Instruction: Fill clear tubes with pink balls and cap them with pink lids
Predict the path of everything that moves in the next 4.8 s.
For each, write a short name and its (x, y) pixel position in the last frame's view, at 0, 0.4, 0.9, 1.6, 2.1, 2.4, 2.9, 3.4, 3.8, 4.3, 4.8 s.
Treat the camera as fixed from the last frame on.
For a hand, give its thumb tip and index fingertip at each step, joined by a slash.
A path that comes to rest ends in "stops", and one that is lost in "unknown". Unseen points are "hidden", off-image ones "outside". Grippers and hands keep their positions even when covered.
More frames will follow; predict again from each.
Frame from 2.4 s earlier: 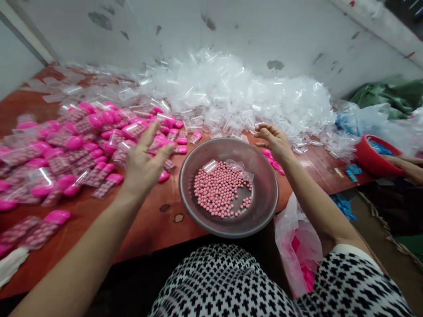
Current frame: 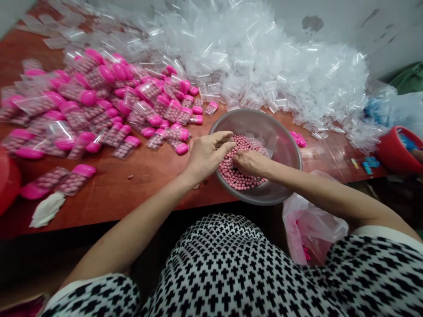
clear tube of pink balls: hidden (250, 149) (266, 155) (263, 163) (261, 151) (263, 149) (263, 151) (260, 153) (258, 158) (262, 152) (261, 161)
pink flip lid: hidden hidden hidden hidden hidden (293, 148) (269, 146) (267, 150) (264, 156) (273, 149) (271, 158)
left hand: (234, 144)/(235, 134) (242, 148)/(249, 137) (269, 160)/(268, 154) (272, 168)/(264, 161) (268, 153)/(260, 147) (267, 150)/(262, 144) (268, 158)/(267, 151) (262, 158)/(267, 154) (260, 160)/(267, 158) (265, 151)/(268, 146) (263, 161)/(272, 158)
right hand: (240, 163)/(238, 163) (250, 164)/(245, 157) (274, 158)/(266, 149) (263, 169)/(259, 166) (297, 145)/(293, 144) (292, 148)/(291, 151) (277, 153)/(268, 140) (272, 156)/(264, 141) (268, 163)/(261, 156) (287, 160)/(276, 145) (274, 157)/(258, 161)

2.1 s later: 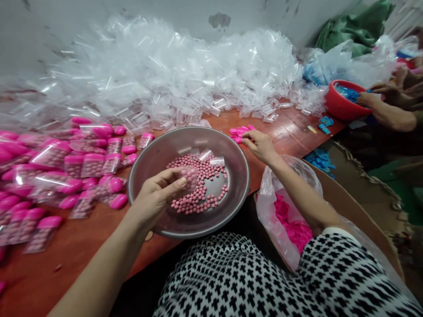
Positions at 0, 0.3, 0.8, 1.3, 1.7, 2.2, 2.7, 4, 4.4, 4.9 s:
clear tube of pink balls: (189, 177) (185, 177) (185, 179) (185, 182) (185, 188) (180, 183) (182, 195) hidden hidden hidden
pink flip lid: hidden (248, 143) (188, 172) (186, 178) (190, 184) (189, 175) (187, 189) hidden hidden hidden
clear tube of pink balls: hidden hidden hidden hidden hidden hidden hidden hidden (207, 122) (193, 144)
left hand: (193, 179)/(191, 171) (184, 180)/(187, 169) (189, 187)/(194, 174) (187, 188)/(196, 177) (187, 190)/(196, 183) (178, 184)/(188, 172) (186, 192)/(195, 184) (124, 176)/(120, 159) (156, 178)/(156, 164) (154, 180)/(156, 167)
right hand: (242, 143)/(239, 142) (247, 144)/(249, 146) (195, 177)/(187, 164) (195, 181)/(178, 170) (197, 189)/(187, 185) (202, 185)/(195, 168) (182, 191)/(180, 194) (210, 130)/(203, 124) (207, 133)/(200, 122) (190, 187)/(190, 187)

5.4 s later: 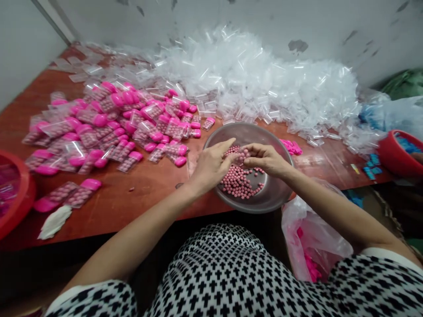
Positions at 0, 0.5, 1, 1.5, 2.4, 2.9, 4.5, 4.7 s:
clear tube of pink balls: (242, 156) (246, 156) (243, 161) (230, 157) (245, 158) (246, 164) hidden (191, 141)
pink flip lid: hidden hidden hidden hidden (248, 150) (251, 159) hidden (197, 133)
left hand: (236, 154)/(240, 142) (261, 161)/(254, 157) (264, 169)/(258, 164) (253, 159)/(249, 151) (256, 164)/(257, 160) (250, 167)/(256, 168) unknown
right hand: (243, 163)/(240, 153) (257, 160)/(254, 151) (257, 154)/(250, 148) (302, 149)/(300, 146) (261, 161)/(255, 153) (258, 170)/(254, 166) (275, 124)/(277, 116) (269, 123)/(271, 115)

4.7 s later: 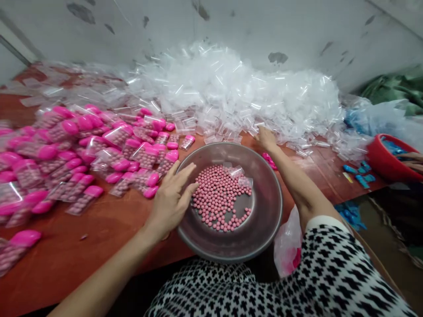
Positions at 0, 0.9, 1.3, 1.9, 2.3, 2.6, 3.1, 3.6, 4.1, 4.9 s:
clear tube of pink balls: hidden (261, 133) (250, 191) (213, 189) (230, 182) (234, 191) (236, 196) (236, 192) (234, 189) (232, 190)
pink flip lid: hidden hidden hidden hidden hidden hidden hidden (273, 161) (270, 164) (244, 181)
left hand: (195, 182)/(194, 165) (203, 181)/(206, 174) (200, 180)/(207, 171) (195, 179)/(201, 163) (230, 186)/(231, 178) (239, 197)/(236, 185) (240, 204)/(234, 191) (237, 195)/(233, 186) (235, 192)/(233, 182) (233, 198)/(232, 188)
right hand: (256, 137)/(256, 128) (260, 140)/(261, 133) (253, 196)/(249, 191) (213, 200)/(208, 183) (228, 195)/(230, 179) (238, 196)/(230, 182) (237, 207)/(236, 199) (274, 161)/(273, 156) (283, 165)/(277, 167) (242, 192)/(237, 176)

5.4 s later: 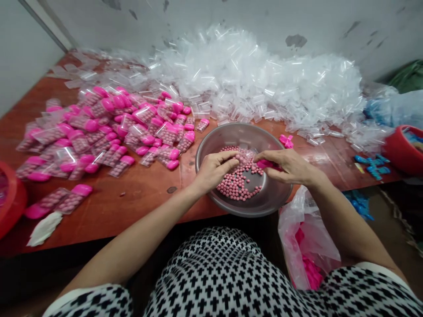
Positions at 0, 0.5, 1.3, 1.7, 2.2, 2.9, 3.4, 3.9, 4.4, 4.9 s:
clear tube of pink balls: (244, 160) (245, 161) (243, 161) (245, 159) (240, 161) (241, 179) (238, 157) (244, 170) (193, 113) (187, 147)
pink flip lid: (264, 164) (256, 159) (249, 156) (260, 160) (244, 155) (248, 178) (249, 154) (251, 165) (196, 102) (195, 143)
left hand: (242, 161)/(244, 155) (244, 164)/(246, 156) (245, 162)/(247, 155) (245, 160)/(245, 155) (243, 163)/(246, 156) (242, 177)/(244, 183) (239, 157)/(241, 150) (242, 169)/(247, 163) (197, 114)/(195, 105) (217, 155)/(221, 145)
right hand: (263, 167)/(251, 162) (256, 156)/(248, 146) (252, 155)/(248, 153) (254, 165)/(252, 155) (247, 158)/(244, 145) (249, 182)/(243, 176) (262, 166)/(253, 147) (249, 161)/(237, 171) (255, 132)/(249, 135) (257, 163)/(254, 155)

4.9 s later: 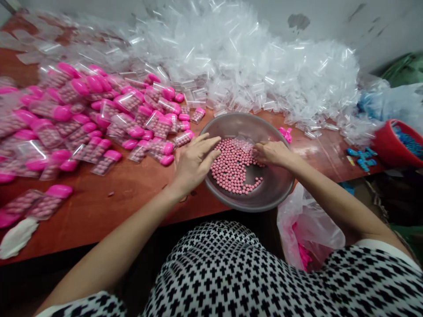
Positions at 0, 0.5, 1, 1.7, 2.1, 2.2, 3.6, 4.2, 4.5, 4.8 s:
clear tube of pink balls: (254, 153) (244, 153) (253, 171) (244, 153) (254, 161) (253, 164) (254, 160) (244, 167) (248, 157) (253, 167)
pink flip lid: hidden hidden hidden hidden hidden hidden (278, 153) (251, 164) (259, 154) (267, 164)
left hand: (220, 151)/(223, 140) (248, 161)/(245, 146) (235, 157)/(232, 149) (241, 159)/(247, 151) (258, 166)/(254, 160) (260, 169)/(254, 162) (259, 166)/(255, 157) (249, 168)/(253, 164) (252, 156)/(249, 148) (255, 165)/(254, 158)
right hand: (257, 158)/(254, 149) (243, 166)/(241, 150) (259, 170)/(253, 167) (242, 169)/(239, 158) (257, 169)/(252, 158) (256, 169)/(252, 164) (284, 153)/(274, 143) (252, 170)/(242, 157) (267, 169)/(260, 144) (284, 160)/(264, 151)

